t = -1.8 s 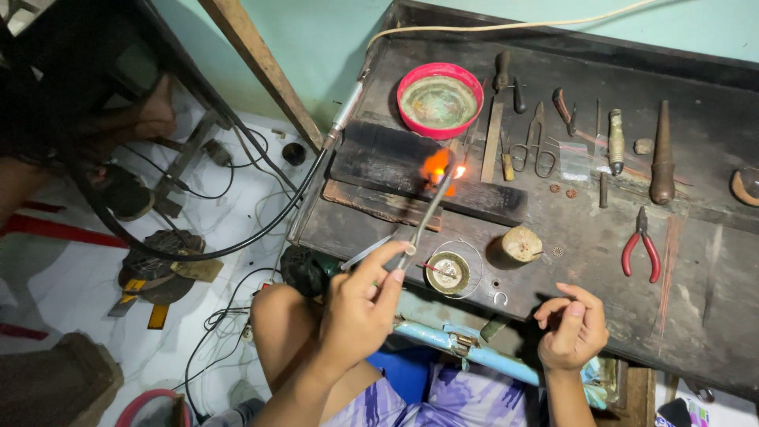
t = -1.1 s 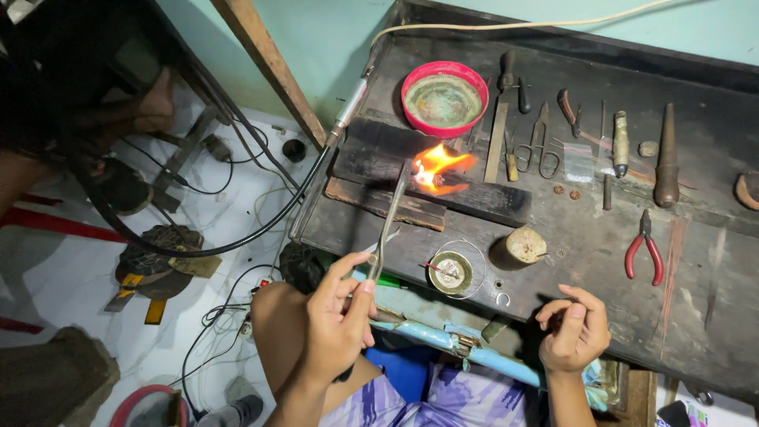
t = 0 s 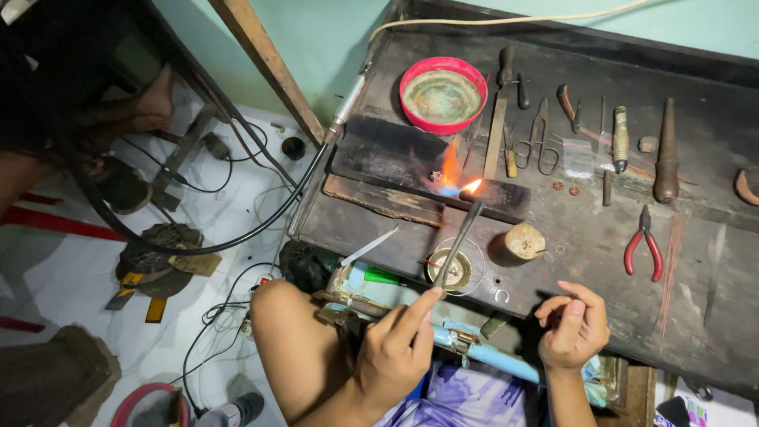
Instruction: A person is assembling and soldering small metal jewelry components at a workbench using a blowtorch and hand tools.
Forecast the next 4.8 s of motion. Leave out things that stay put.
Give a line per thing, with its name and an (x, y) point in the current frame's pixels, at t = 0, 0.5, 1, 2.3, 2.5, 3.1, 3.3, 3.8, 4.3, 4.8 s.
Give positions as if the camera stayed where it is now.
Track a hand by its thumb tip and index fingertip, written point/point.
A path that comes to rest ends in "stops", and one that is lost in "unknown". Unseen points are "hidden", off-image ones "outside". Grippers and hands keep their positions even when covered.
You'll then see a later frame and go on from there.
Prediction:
metal blowtorch: (440, 280) (418, 262) (364, 234) (391, 283) (399, 283) (453, 288) (449, 274) (370, 225) (353, 236) (385, 276)
left hand: (425, 314)/(438, 289) (408, 284)/(419, 257) (354, 248)/(357, 221) (385, 307)/(382, 281) (393, 310)/(393, 285) (438, 321)/(455, 297) (438, 303)/(446, 277) (359, 240)/(365, 213) (345, 252)/(343, 223) (380, 299)/(376, 274)

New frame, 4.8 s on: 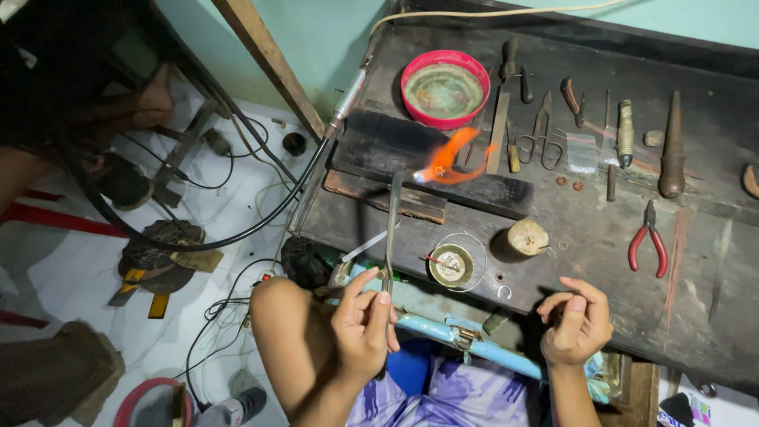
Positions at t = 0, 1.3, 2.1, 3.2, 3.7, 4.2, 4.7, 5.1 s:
metal blowtorch: (388, 273) (399, 278) (403, 275) (405, 269) (384, 261) (378, 257) (374, 247) (374, 243)
left hand: (383, 296)/(379, 271) (394, 302)/(390, 277) (397, 300)/(395, 275) (399, 290)/(397, 267) (379, 278)/(375, 257) (370, 274)/(369, 250) (367, 266)/(363, 243) (366, 260)/(363, 234)

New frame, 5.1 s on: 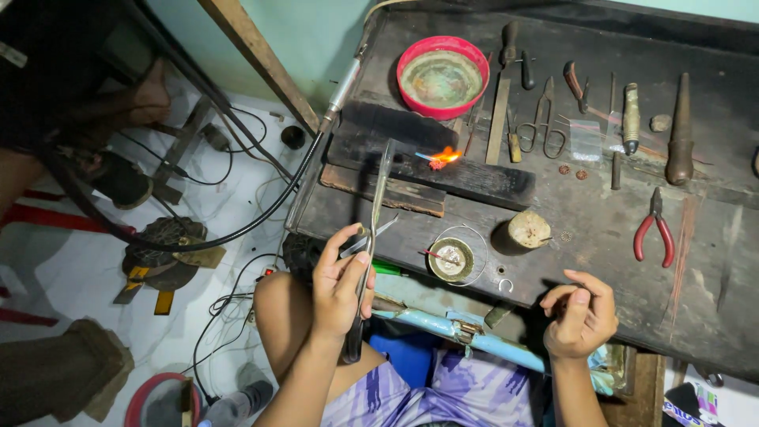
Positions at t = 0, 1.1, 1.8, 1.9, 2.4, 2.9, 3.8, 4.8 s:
metal blowtorch: (371, 237) (439, 258) (374, 234) (367, 227) (379, 237) (397, 249) (99, 335) (303, 130)
left hand: (363, 255)/(360, 229) (421, 291)/(439, 267) (365, 248)/(366, 221) (358, 243)/(358, 215) (371, 254)/(371, 227) (390, 268)/(386, 238) (111, 342)/(81, 334) (297, 143)/(297, 134)
right hand: (585, 289)/(569, 275) (585, 290)/(569, 275) (586, 290)/(571, 276) (585, 290)/(569, 276) (581, 287)/(566, 273) (581, 286)/(563, 275) (574, 288)/(561, 274) (561, 285)/(554, 275)

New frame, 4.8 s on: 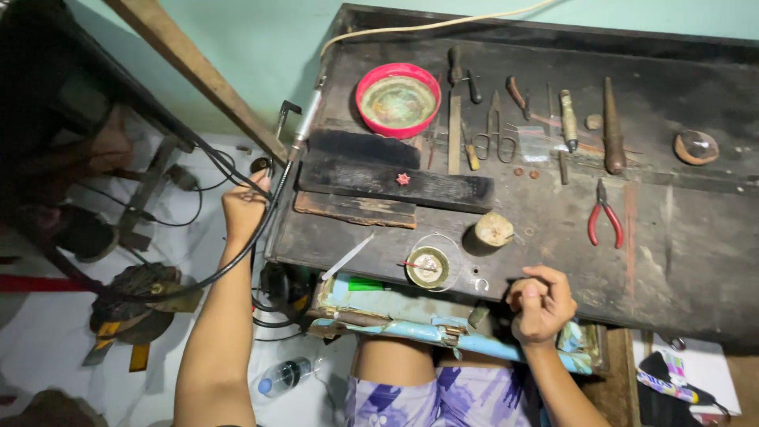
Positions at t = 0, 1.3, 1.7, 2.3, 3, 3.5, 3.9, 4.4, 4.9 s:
steel tweezers: (349, 255) (384, 248) (378, 262) (391, 204) (402, 187) (409, 184) (410, 184) (419, 178) (431, 172)
small flower-shaped metal jewelry piece: (403, 179) (403, 179) (403, 179) (403, 179) (403, 179) (403, 179) (403, 179) (409, 181) (436, 178)
light blue lined drawer: (451, 318) (451, 318) (451, 318) (457, 320) (460, 351) (458, 352) (466, 349) stops
left hand: (267, 178)/(266, 170) (353, 265)/(349, 261) (346, 261)/(346, 257) (369, 185)/(370, 186) (380, 183)/(381, 184) (388, 183)/(385, 188) (386, 182)/(384, 185) (386, 176)/(390, 179) (402, 174)/(406, 174)
right hand: (530, 280)/(523, 272) (529, 286)/(523, 273) (527, 290)/(522, 283) (463, 357)/(467, 336) outside/(466, 424) outside/(450, 420) (482, 400)/(470, 361) (505, 327)/(505, 321) (522, 322)/(523, 323)

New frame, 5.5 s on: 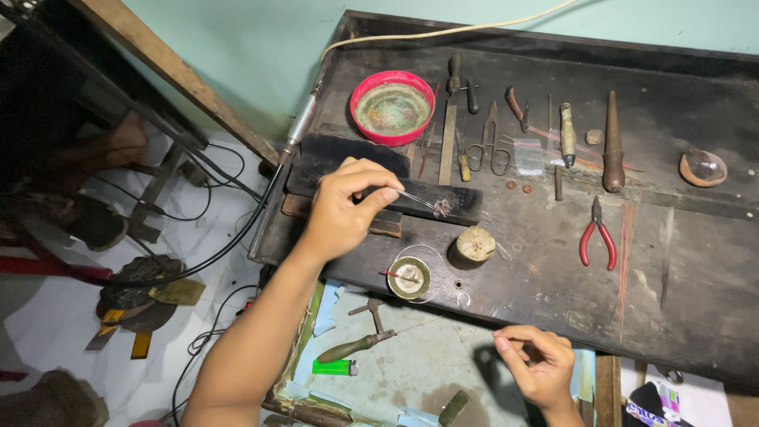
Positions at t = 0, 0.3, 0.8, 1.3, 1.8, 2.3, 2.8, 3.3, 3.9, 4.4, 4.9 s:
steel tweezers: (403, 193) (405, 220) (424, 270) (409, 223) (407, 226) (409, 230) (408, 226) (435, 274) (461, 286) (373, 234) (354, 256)
small flower-shaped metal jewelry piece: (442, 208) (462, 219) (478, 247) (461, 223) (463, 227) (463, 230) (462, 227) (462, 281) (477, 288) stops
left hand: (397, 190)/(400, 191) (389, 243)/(409, 222) (428, 289)/(437, 273) (409, 222)/(415, 219) (405, 220)/(414, 227) (408, 224)/(418, 240) (408, 224)/(418, 235) (416, 266)/(424, 275) (444, 283)/(453, 289) (359, 232)/(366, 227) (375, 255)/(373, 229)
right hand: (498, 338)/(497, 339) (500, 337)/(499, 338) (500, 338)/(500, 339) (500, 337)/(500, 339) (498, 337)/(499, 339) (498, 338)/(498, 340) (497, 337)/(498, 339) (534, 324)/(528, 321) (546, 327)/(539, 318) (544, 329)/(543, 325) (508, 336)/(509, 335)

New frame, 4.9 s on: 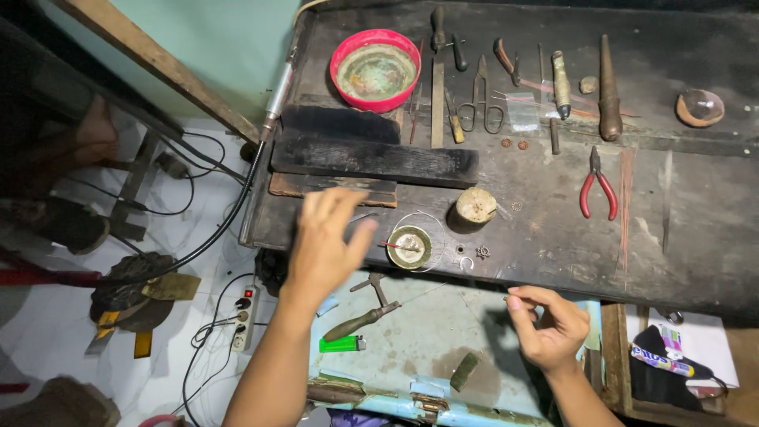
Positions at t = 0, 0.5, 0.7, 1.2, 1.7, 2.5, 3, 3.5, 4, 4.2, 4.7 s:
small metal flux cup with red brush: (409, 247) (416, 249) (419, 252) (482, 306) (495, 310) (508, 285) (479, 274) (485, 291) (508, 264) (560, 199) (569, 175)
left hand: (372, 226)/(368, 199) (419, 268)/(410, 226) (420, 270)/(411, 227) (475, 326)/(472, 279) (494, 339)/(479, 282) (489, 330)/(471, 265) (471, 311)/(447, 251) (482, 332)/(464, 265) (464, 310)/(442, 237) (378, 231)/(370, 199) (370, 209)/(363, 194)
right hand: (515, 296)/(516, 295) (490, 304)/(491, 300) (465, 310)/(473, 289) (462, 323)/(474, 277) (476, 331)/(490, 280) (683, 388)/(687, 389) (683, 291)/(714, 288) (487, 332)/(490, 262) (502, 293)/(520, 225) (547, 221)/(585, 166) (550, 194)/(589, 153)

